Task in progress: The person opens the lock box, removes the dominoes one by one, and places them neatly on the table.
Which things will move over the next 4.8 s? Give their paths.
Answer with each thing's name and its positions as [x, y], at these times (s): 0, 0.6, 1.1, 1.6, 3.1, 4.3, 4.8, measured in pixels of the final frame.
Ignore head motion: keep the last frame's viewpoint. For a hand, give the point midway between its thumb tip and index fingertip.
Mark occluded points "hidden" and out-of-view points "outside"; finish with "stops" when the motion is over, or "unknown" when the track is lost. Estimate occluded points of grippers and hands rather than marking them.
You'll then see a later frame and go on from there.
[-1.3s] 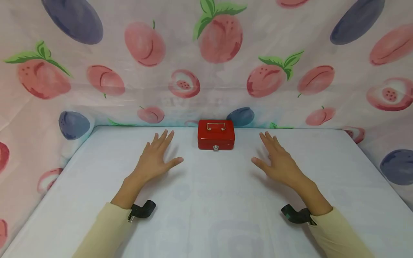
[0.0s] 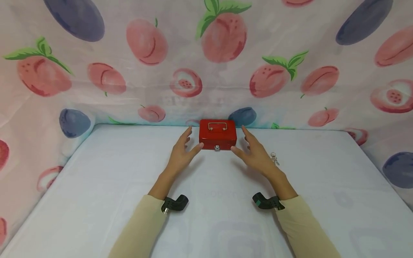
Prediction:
red metal lock box: [217, 135] [217, 135] [217, 135] [217, 135] [218, 137] [223, 149] [225, 155]
left hand: [198, 136] [203, 137] [203, 138] [202, 139] [202, 139] [206, 152] [207, 159]
right hand: [238, 138] [236, 137] [232, 140] [233, 140] [236, 140] [243, 154] [245, 160]

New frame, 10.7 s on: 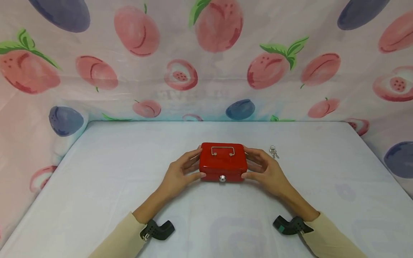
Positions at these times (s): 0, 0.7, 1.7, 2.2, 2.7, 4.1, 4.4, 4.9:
red metal lock box: [223, 162] [223, 160] [223, 160] [222, 159] [222, 159] [223, 156] [223, 155] [222, 150]
left hand: [204, 162] [204, 162] [205, 165] [203, 163] [204, 163] [206, 160] [206, 158] [206, 152]
right hand: [245, 162] [246, 161] [246, 158] [243, 162] [242, 162] [244, 159] [243, 156] [243, 151]

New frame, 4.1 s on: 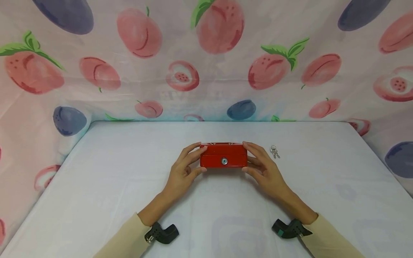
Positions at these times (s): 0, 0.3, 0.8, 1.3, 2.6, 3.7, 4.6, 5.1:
red metal lock box: [224, 156] [224, 154] [224, 150] stops
left hand: [207, 160] [207, 158] [208, 152] stops
right hand: [245, 159] [244, 156] [244, 151] [242, 149] [243, 150] [279, 138] [277, 150] [280, 151]

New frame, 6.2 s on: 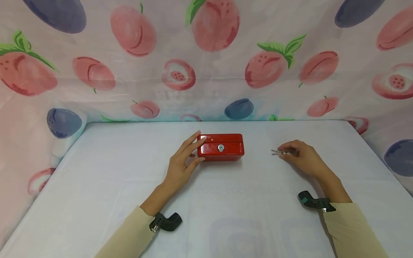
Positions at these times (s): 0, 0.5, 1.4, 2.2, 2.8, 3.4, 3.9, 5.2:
small silver keys on a ring: [279, 152] [280, 152] [280, 144] [280, 140] [276, 140] [272, 141] [271, 142] [262, 141]
right hand: [280, 153] [282, 155] [283, 143] [279, 138] [272, 138] [271, 142] [269, 142] [264, 142]

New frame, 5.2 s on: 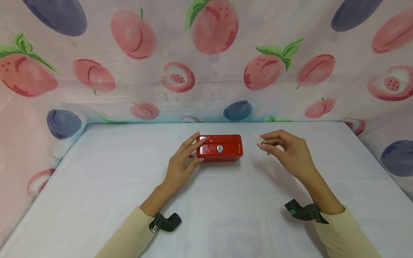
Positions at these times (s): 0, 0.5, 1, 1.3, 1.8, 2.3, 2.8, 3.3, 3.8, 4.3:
small silver keys on a ring: [260, 142] [252, 145] [245, 147] [242, 148] [234, 151] [229, 152] [227, 151] [225, 151] [223, 150] [222, 149]
right hand: [262, 143] [255, 147] [249, 148] [245, 150] [235, 153] [231, 153] [228, 153] [226, 154] [223, 152] [222, 150]

